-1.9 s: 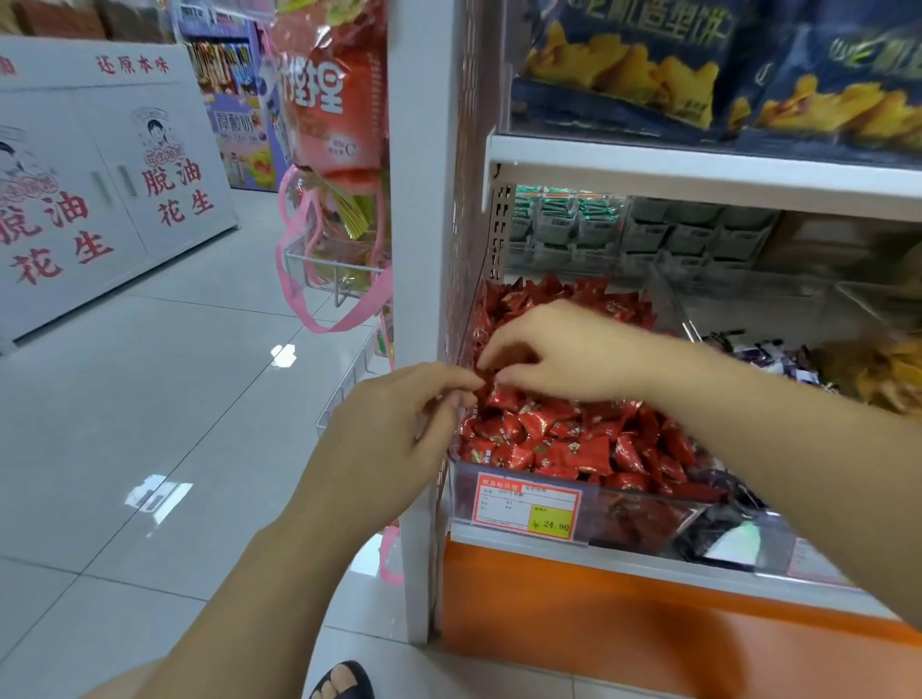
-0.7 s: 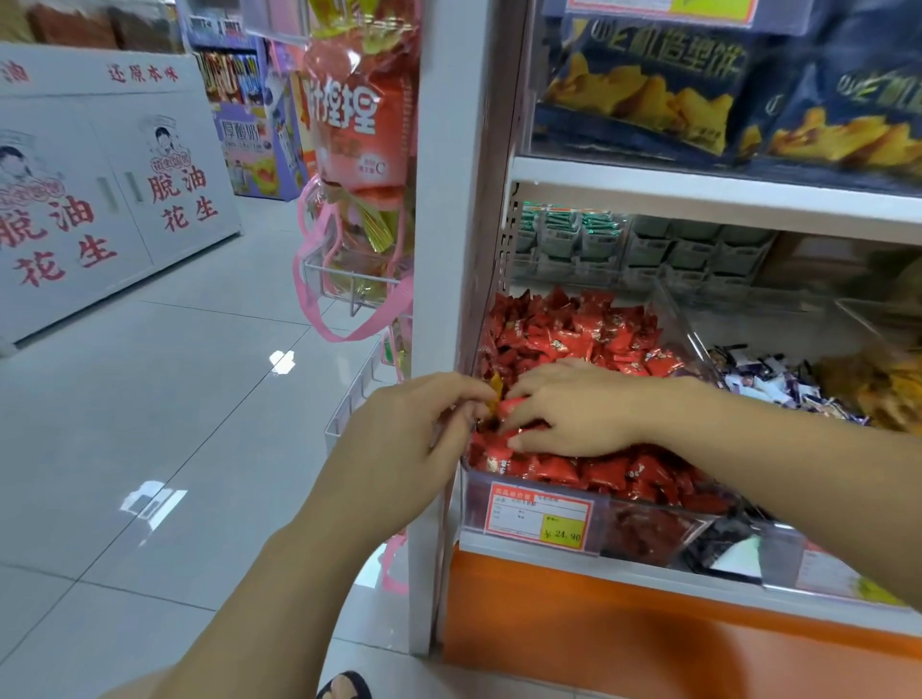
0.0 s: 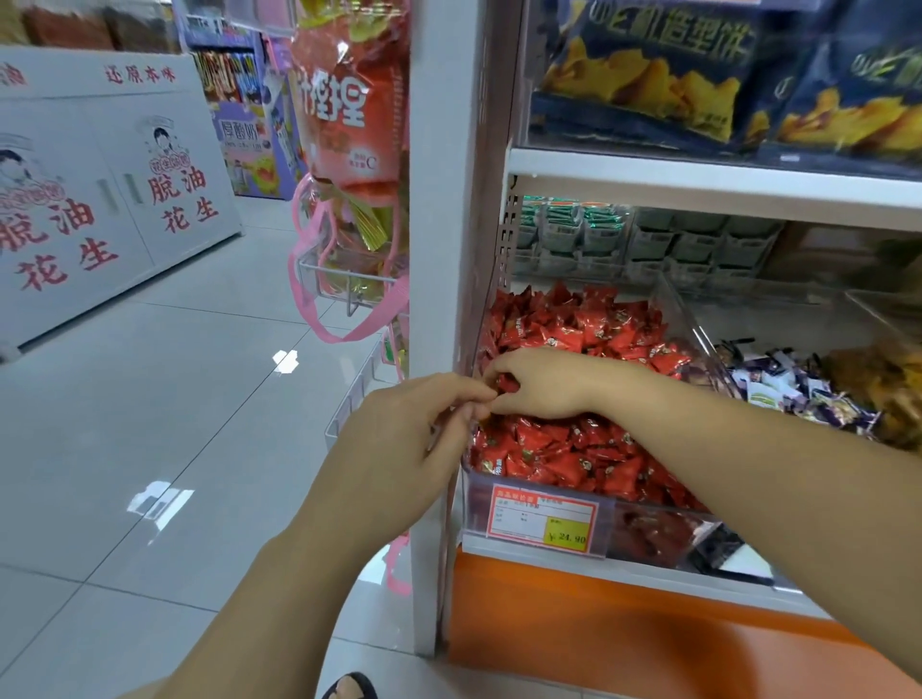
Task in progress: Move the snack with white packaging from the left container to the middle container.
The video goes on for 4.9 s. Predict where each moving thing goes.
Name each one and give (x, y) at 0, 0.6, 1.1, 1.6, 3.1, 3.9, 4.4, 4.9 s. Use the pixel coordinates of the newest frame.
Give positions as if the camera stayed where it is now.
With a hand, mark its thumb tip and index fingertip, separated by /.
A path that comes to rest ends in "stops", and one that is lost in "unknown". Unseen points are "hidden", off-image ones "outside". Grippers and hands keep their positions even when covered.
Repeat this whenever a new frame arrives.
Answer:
yellow wrapped candy: (517, 393) (544, 394) outside outside hidden hidden hidden hidden
left hand: (464, 406)/(497, 393) (476, 400)/(506, 386) (651, 390)/(688, 380) (694, 380)/(734, 372) (427, 363)/(455, 346) (464, 361)/(497, 345) (510, 358)/(545, 343) (421, 347)/(457, 332)
right hand: (484, 406)/(480, 386) (533, 388)/(499, 312) (877, 381)/(892, 365) outside (490, 405)/(471, 400) (532, 404)/(568, 370) (733, 337)/(755, 334) (481, 374)/(479, 362)

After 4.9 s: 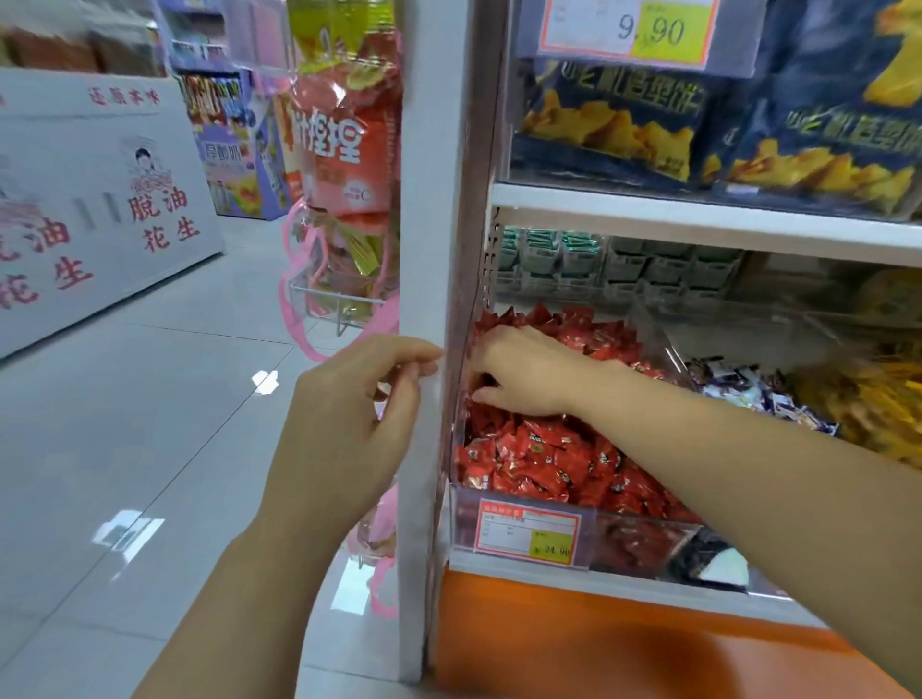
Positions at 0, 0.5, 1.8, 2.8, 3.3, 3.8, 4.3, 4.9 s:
yellow wrapped candy: hidden hidden (474, 384) (476, 375) (575, 328) outside hidden hidden
left hand: (409, 365)/(443, 350) (406, 368)/(441, 355) (407, 365)/(439, 356) (411, 363)/(444, 355) (453, 371)/(486, 362) (629, 394)/(664, 388) (578, 387)/(607, 380) (379, 346)/(410, 332)
right hand: (466, 391)/(463, 380) (509, 417)/(540, 430) (481, 365)/(474, 371) (496, 375)/(486, 362) (595, 320)/(576, 315) outside (749, 353)/(725, 333) (490, 351)/(482, 356)

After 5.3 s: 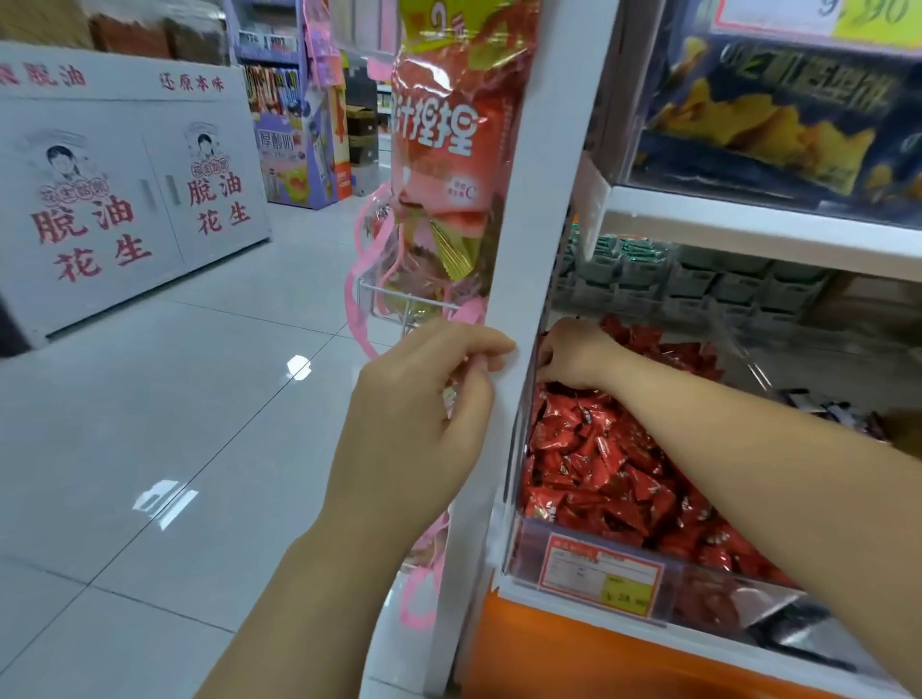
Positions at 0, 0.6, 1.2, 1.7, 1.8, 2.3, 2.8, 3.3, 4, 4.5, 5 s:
left hand: (467, 356)/(505, 343) (633, 393)/(672, 382) (868, 486)/(881, 449) (654, 417)/(677, 396) (624, 418)/(654, 397) (676, 417)/(677, 405) (653, 460)/(651, 427) (658, 475)/(654, 428) (586, 386)/(636, 341) (586, 385)/(643, 338) (542, 433)/(586, 415)
right hand: (536, 371)/(548, 373) (765, 363)/(746, 322) outside (844, 434)/(801, 410) (769, 433)/(736, 411) (726, 385)/(696, 368) (732, 385)/(695, 375) (733, 386)/(697, 372) (617, 424)/(571, 405) (639, 386)/(602, 343) (616, 389)/(584, 375)

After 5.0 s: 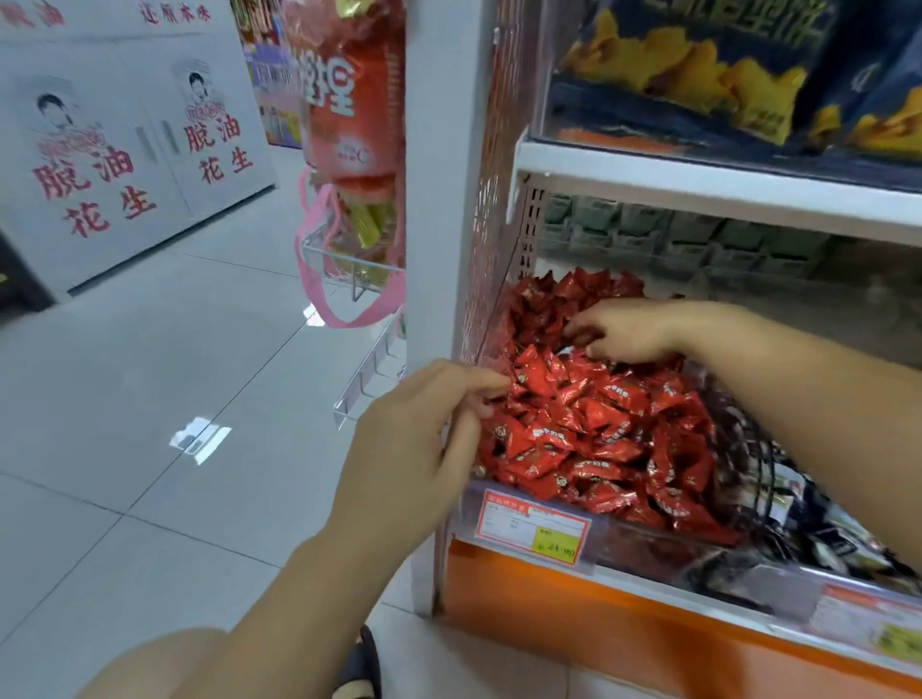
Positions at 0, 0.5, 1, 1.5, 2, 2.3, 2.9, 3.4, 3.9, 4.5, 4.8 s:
left hand: (465, 398)/(514, 381) (467, 391)/(506, 371) (473, 392)/(513, 373) (537, 396)/(577, 381) (556, 393)/(592, 380) (551, 389)/(590, 378) (546, 388)/(581, 381) stops
right hand: (584, 347)/(556, 331) (608, 327)/(584, 308) (598, 326)/(582, 320) (597, 330)/(576, 323) (777, 306)/(742, 292) (665, 321)/(630, 305) (573, 378)/(572, 397) (577, 361)/(562, 357) (633, 394)/(618, 402) (597, 369)/(555, 368) (606, 330)/(570, 312)

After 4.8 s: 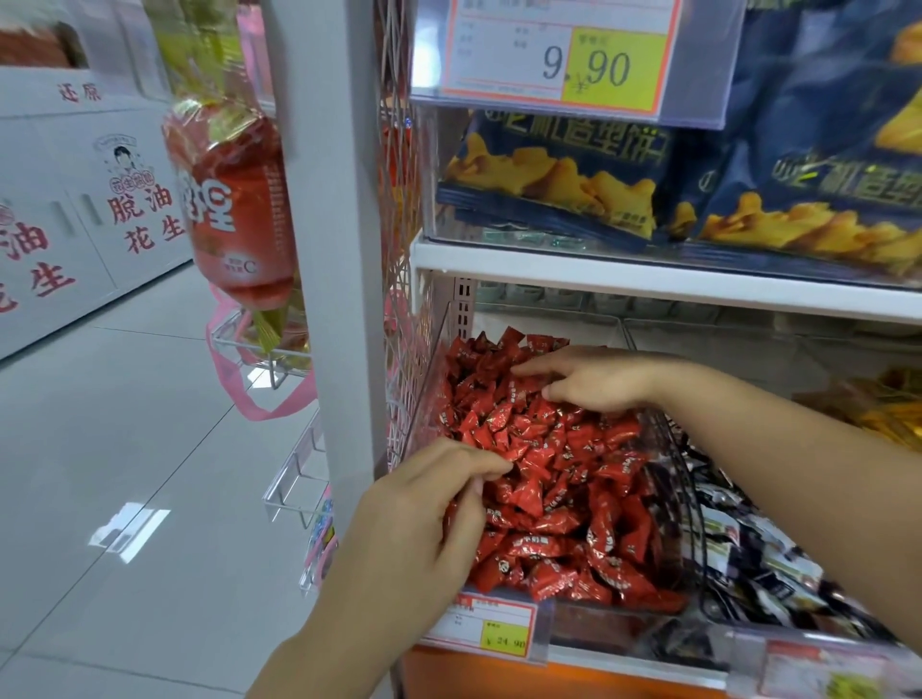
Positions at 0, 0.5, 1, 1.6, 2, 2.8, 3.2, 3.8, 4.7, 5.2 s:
white wrapped candy: hidden hidden (488, 403) (507, 417) (503, 434) (534, 376) hidden hidden hidden hidden
left hand: (479, 476)/(515, 463) (479, 475)/(514, 462) (479, 476)/(515, 465) (481, 478)/(518, 463) (480, 474)/(516, 461) (487, 466)/(521, 453) (504, 472)/(541, 456) (426, 456)/(471, 436) (434, 456)/(475, 438) (434, 457)/(475, 443)
right hand: (540, 390)/(505, 372) (508, 442)/(532, 468) (519, 403)/(500, 400) (505, 443)/(475, 394) (504, 430)/(493, 418) (526, 366)/(519, 360) (702, 410)/(695, 367) (473, 435)/(473, 409) (515, 455)/(504, 473) (547, 386)/(517, 366)

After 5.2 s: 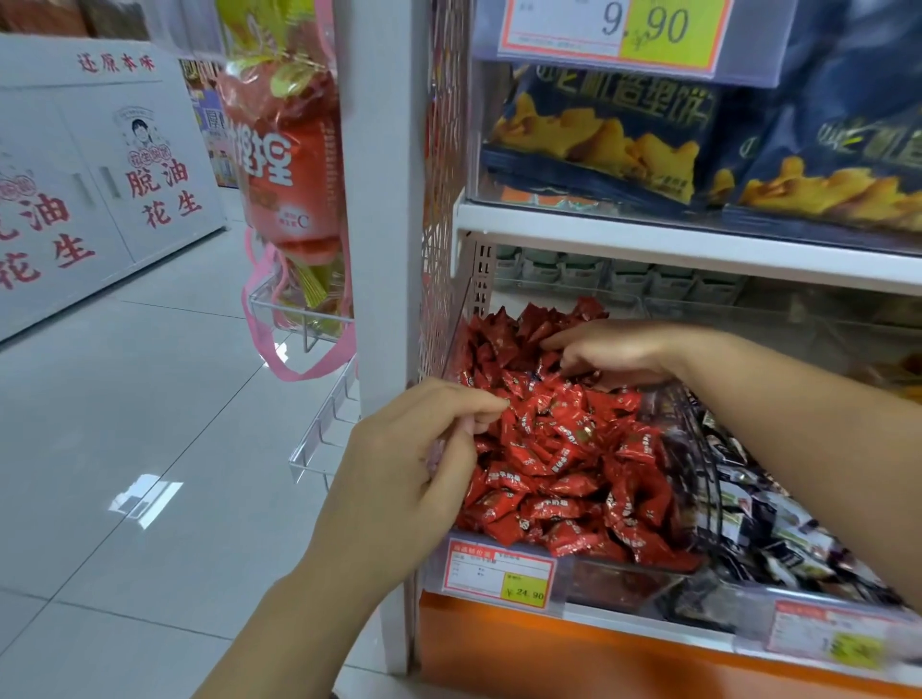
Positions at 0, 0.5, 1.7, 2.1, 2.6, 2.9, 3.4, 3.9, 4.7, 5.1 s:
white wrapped candy: hidden hidden (554, 372) (637, 343) hidden hidden hidden hidden hidden hidden
left hand: (465, 414)/(505, 402) (467, 414)/(508, 402) (482, 418)/(523, 403) (523, 417)/(560, 409) (663, 515)/(670, 470) (577, 453)/(590, 425) (581, 392)/(588, 367) (598, 480)/(608, 443) (621, 498)/(641, 489) (583, 474)/(599, 448)
right hand: (566, 361)/(536, 342) (552, 374)/(510, 370) (545, 379)/(539, 363) (622, 342)/(645, 337) (670, 445)/(649, 426) (677, 449)/(663, 441) stops

